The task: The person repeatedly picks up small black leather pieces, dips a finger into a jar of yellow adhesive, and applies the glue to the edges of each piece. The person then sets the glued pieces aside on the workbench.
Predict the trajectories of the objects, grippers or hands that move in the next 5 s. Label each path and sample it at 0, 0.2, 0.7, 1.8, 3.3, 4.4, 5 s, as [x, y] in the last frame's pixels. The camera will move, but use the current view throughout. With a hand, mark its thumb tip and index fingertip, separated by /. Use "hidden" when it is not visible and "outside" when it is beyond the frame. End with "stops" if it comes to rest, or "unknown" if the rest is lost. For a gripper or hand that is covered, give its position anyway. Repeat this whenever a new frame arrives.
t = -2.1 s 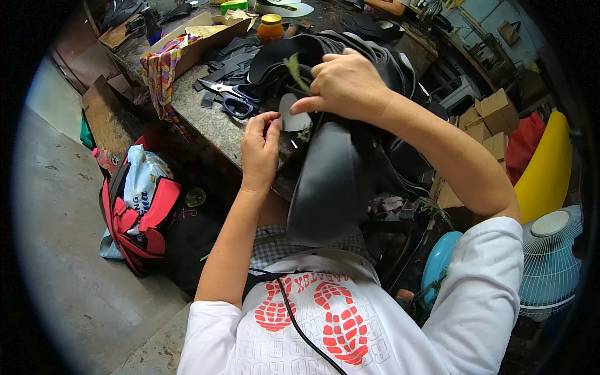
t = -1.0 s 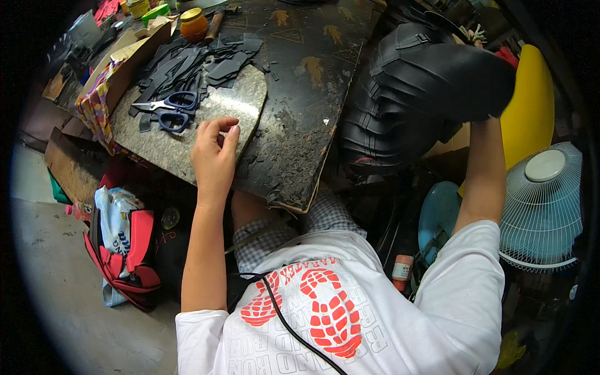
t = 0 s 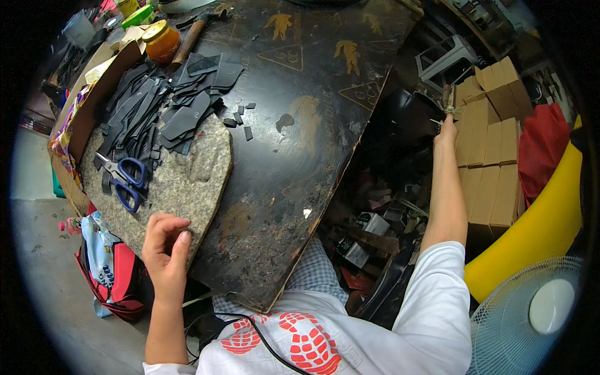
glass jar of yellow adhesive: [163, 44] [163, 44] [163, 44] [163, 44] [163, 44] [169, 150] [164, 165]
gold jar lid: [155, 31] [155, 31] [155, 31] [155, 31] [155, 31] [158, 129] [158, 148]
left hand: [187, 235]/[184, 226] [185, 236]/[183, 228] [195, 230]/[193, 224] [206, 219]/[206, 213] [203, 220]/[200, 208] [178, 200]/[176, 191] [188, 249]/[179, 241]
right hand: [452, 106]/[446, 117] [456, 108]/[445, 115] [409, 131]/[416, 132] [289, 198]/[284, 191] [243, 250]/[236, 200] [161, 152]/[161, 80] [171, 180]/[182, 103]

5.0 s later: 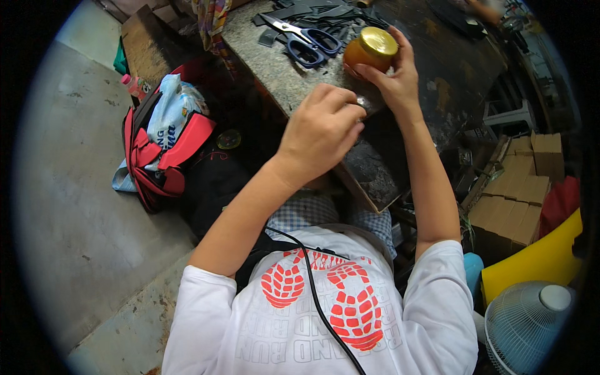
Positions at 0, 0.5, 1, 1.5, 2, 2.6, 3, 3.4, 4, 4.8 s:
glass jar of yellow adhesive: [368, 53] [366, 56] [377, 58] [408, 85] [430, 106] [429, 106] [438, 95] [439, 86] [434, 88] [399, 51]
gold jar lid: [379, 40] [376, 40] [375, 39] [416, 72] [443, 98] [442, 98] [449, 87] [449, 77] [445, 81] hidden
stack of small black leather pieces: [395, 28] [395, 28] [395, 28] [395, 28] [399, 40] [402, 48] [405, 74] [403, 80] [394, 96] [379, 86]
left hand: [349, 121]/[353, 108] [332, 101]/[342, 88] [384, 66]/[395, 38] [457, 98]/[432, 87] [413, 61]/[409, 21] [396, 41]/[398, 41] [400, 65]/[401, 65] [387, 104]/[394, 71] [392, 94]/[384, 62] [428, 35]/[414, 26]
right hand: [354, 68]/[388, 30] [343, 167]/[355, 138] [356, 76]/[382, 41] [404, 108]/[438, 89] [409, 117]/[442, 96] [408, 117]/[442, 96] [418, 104]/[451, 89] [420, 95]/[450, 80] [416, 97]/[446, 81] [379, 50]/[403, 28]

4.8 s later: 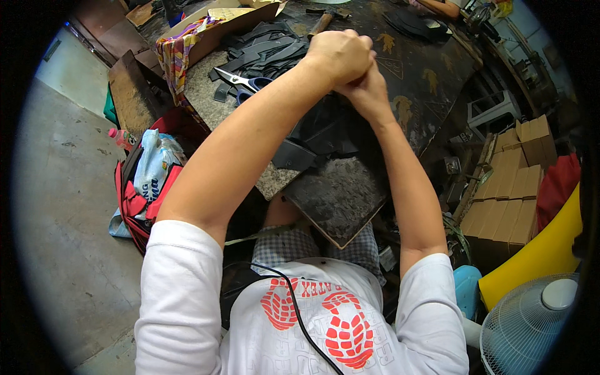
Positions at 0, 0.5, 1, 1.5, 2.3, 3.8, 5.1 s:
glass jar of yellow adhesive: [351, 79] [337, 69] [338, 69] [339, 69] [310, 65] [302, 67] [302, 67]
small black leather piece: [293, 157] [293, 157] [293, 157] [293, 157] [293, 157] [299, 156] [304, 201]
left hand: [375, 55]/[360, 49] [352, 34]/[343, 36] [342, 44]/[337, 37] [329, 33]/[335, 35] [279, 23]/[292, 31] [290, 154]/[291, 134] [304, 192]/[311, 179]
right hand: [329, 83]/[350, 54] [334, 83]/[350, 52] [351, 62]/[356, 58] [444, 112]/[454, 103] [312, 73]/[313, 45] [344, 48]/[325, 48] [334, 182]/[314, 169]

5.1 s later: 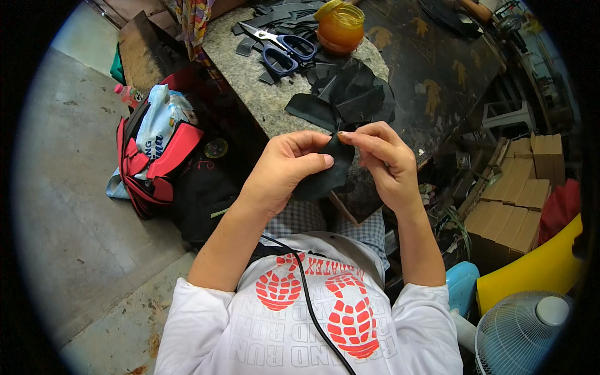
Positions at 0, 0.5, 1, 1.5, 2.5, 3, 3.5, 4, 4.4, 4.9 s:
small black leather piece: [326, 169] [319, 165] [332, 142] [315, 132] [420, 121] stops
small black leather piece: [311, 111] [311, 111] [311, 111] [311, 111] [311, 111] [308, 139] [308, 157] [269, 142] [315, 177] [314, 188]
left hand: [329, 159]/[337, 146] [322, 157]/[331, 147] [325, 136]/[324, 119] [320, 137]/[315, 117] [333, 144]/[329, 132] [299, 138]/[293, 127] [306, 149]/[300, 139] [278, 132]/[273, 120] [325, 162]/[329, 150] [324, 174]/[332, 164]
right hand: [361, 153]/[343, 135] [374, 176]/[361, 171] [359, 169]/[382, 118] [341, 178]/[339, 148] [423, 126]/[441, 96] [355, 145]/[373, 106] [331, 167]/[361, 115] [323, 189]/[335, 138] [361, 163]/[344, 146] [353, 164]/[335, 150]

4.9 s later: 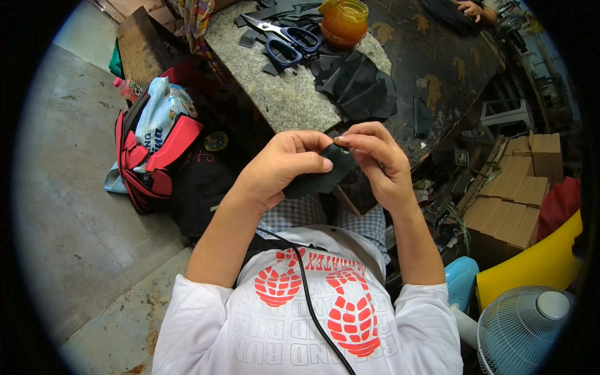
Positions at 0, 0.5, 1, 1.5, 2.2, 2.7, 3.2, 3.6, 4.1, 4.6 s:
small black leather piece: [324, 172] [340, 161] [372, 153] [371, 153] [348, 175] [390, 150] [437, 119] hidden hidden hidden
left hand: [329, 164]/[336, 154] [345, 153]/[345, 144] [358, 142]/[355, 133] [359, 142]/[356, 132] [352, 160]/[358, 152] [379, 152]/[380, 137] [336, 96]/[338, 88] [353, 103]/[351, 87] [340, 116]/[341, 93] [335, 131]/[341, 130]
right hand: [356, 155]/[339, 140] [389, 170]/[376, 160] [391, 185]/[386, 163] [376, 193]/[372, 175] [383, 158]/[363, 144] [401, 155]/[421, 115] [440, 105]/[451, 81] [386, 17]/[368, 8] [389, 10]/[371, 7] [374, 110]/[382, 75]

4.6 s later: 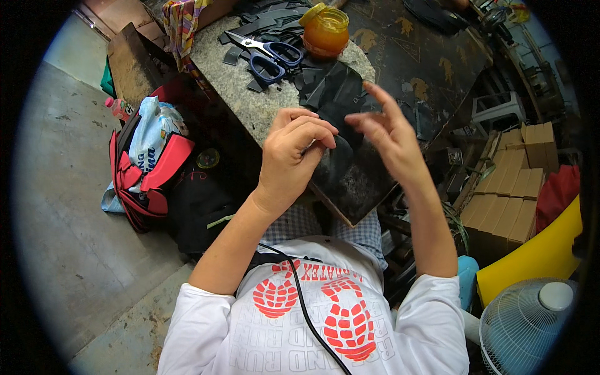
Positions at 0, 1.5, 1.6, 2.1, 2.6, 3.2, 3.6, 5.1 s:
small black leather piece: [333, 157] [329, 203] [320, 200] [307, 144] [293, 121] [303, 126] [328, 134] [394, 120]
small black leather piece: hidden [336, 135] [336, 135] [336, 135] [336, 135] [336, 135] hidden [336, 150]
left hand: [321, 145]/[327, 143] [339, 184]/[343, 179] [331, 176]/[335, 170] [307, 146]/[308, 127] [298, 119]/[294, 106] [309, 121]/[303, 109] [328, 129]/[317, 114] [331, 153]/[328, 138]
right hand: [359, 120]/[366, 84] [374, 180]/[354, 173] [370, 176]/[351, 174] [358, 21]/[338, 15] [374, 67]/[353, 53] [352, 172]/[330, 154] [369, 173]/[354, 148] [348, 158]/[353, 107]

